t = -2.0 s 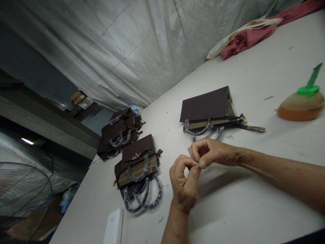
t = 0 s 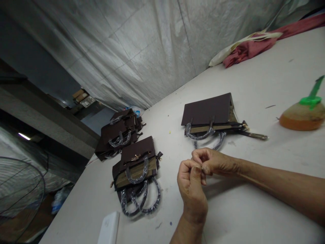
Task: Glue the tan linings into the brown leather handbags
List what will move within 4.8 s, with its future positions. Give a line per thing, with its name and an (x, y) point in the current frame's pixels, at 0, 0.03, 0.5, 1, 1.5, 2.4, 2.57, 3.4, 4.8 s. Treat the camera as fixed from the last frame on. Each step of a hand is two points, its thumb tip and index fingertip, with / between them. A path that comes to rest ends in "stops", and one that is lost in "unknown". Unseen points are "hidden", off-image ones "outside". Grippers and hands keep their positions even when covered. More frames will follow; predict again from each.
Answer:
left hand: (195, 165)/(200, 173) (194, 164)/(199, 173) (211, 172)/(214, 167) (217, 177)/(215, 181) (209, 177)/(211, 180) (211, 177)/(218, 177) (212, 176)/(219, 175) (214, 182)/(217, 184) (213, 181)/(217, 184)
right hand: (201, 174)/(201, 165) (202, 174)/(201, 165) (210, 175)/(202, 164) (215, 182)/(203, 167) (210, 179)/(203, 166) (213, 177)/(201, 168) (215, 177)/(200, 169) (210, 182)/(202, 169) (214, 182)/(202, 169)

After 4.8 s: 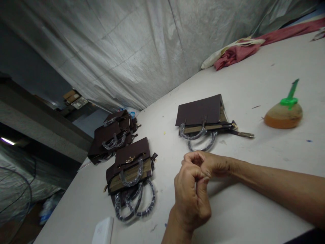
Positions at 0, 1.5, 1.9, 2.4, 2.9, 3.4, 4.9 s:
left hand: (204, 180)/(207, 183) (167, 156)/(177, 166) (172, 157)/(178, 157) (173, 163)/(185, 174) (209, 176)/(212, 176) (216, 183)/(218, 183) (189, 169)/(196, 169)
right hand: (205, 181)/(195, 169) (185, 148)/(186, 157) (181, 153)/(179, 152) (195, 144)/(199, 157) (212, 180)/(207, 179) (218, 186)/(205, 183) (200, 174)/(198, 165)

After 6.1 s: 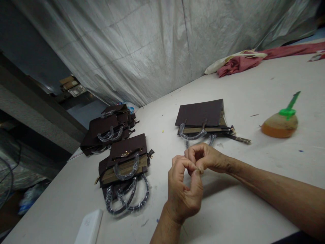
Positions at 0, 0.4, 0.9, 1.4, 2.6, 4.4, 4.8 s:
left hand: (195, 170)/(196, 174) (190, 166)/(191, 170) (191, 165)/(191, 171) (186, 161)/(187, 165) (178, 154)/(179, 152) unknown
right hand: (195, 173)/(195, 165) (189, 167)/(196, 161) (190, 166)/(199, 162) (190, 158)/(200, 157) (189, 147)/(194, 154) unknown

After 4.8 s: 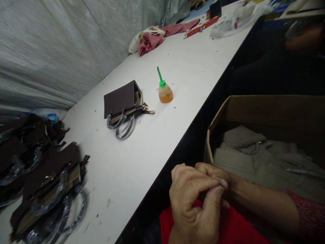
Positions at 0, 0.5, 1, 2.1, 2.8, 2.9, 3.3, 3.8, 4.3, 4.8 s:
left hand: (217, 186)/(228, 185) (208, 187)/(214, 195) (189, 180)/(196, 185) (209, 194)/(209, 198) (207, 199)/(205, 208) (203, 197)/(201, 206) (196, 198)/(199, 202) (193, 201)/(180, 196) (195, 198)/(202, 197) (192, 203)/(200, 202)
right hand: (213, 185)/(214, 193) (212, 190)/(209, 196) (220, 184)/(212, 180) (209, 199)/(214, 181) (206, 204)/(212, 186) (204, 203)/(209, 185) (196, 190)/(204, 182) (196, 194)/(203, 186) (198, 196)/(205, 186) (195, 193)/(203, 188)

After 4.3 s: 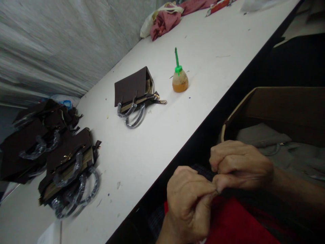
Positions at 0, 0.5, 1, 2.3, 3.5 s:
left hand: (211, 191)/(220, 192) (207, 196)/(217, 197) (216, 205)/(227, 210) (186, 161)/(197, 158) (181, 163)/(189, 162)
right hand: (216, 190)/(224, 181) (212, 186)/(220, 182) (207, 172)/(216, 176) (199, 163)/(192, 160) (210, 131)/(209, 130)

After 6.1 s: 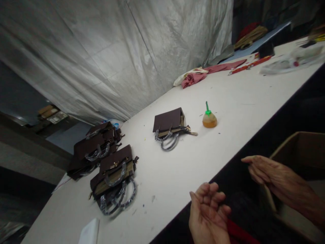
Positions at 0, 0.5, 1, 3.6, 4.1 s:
brown leather handbag with tan lining: (169, 124) (169, 124) (169, 124) (169, 125) (169, 151)
left hand: (194, 191)/(208, 191) (218, 212)/(219, 221) (230, 214)/(227, 219) unknown
right hand: (254, 160)/(247, 164) (258, 159)/(237, 164) (281, 181)/(257, 204) (177, 145)/(173, 147) (197, 184)/(192, 189)

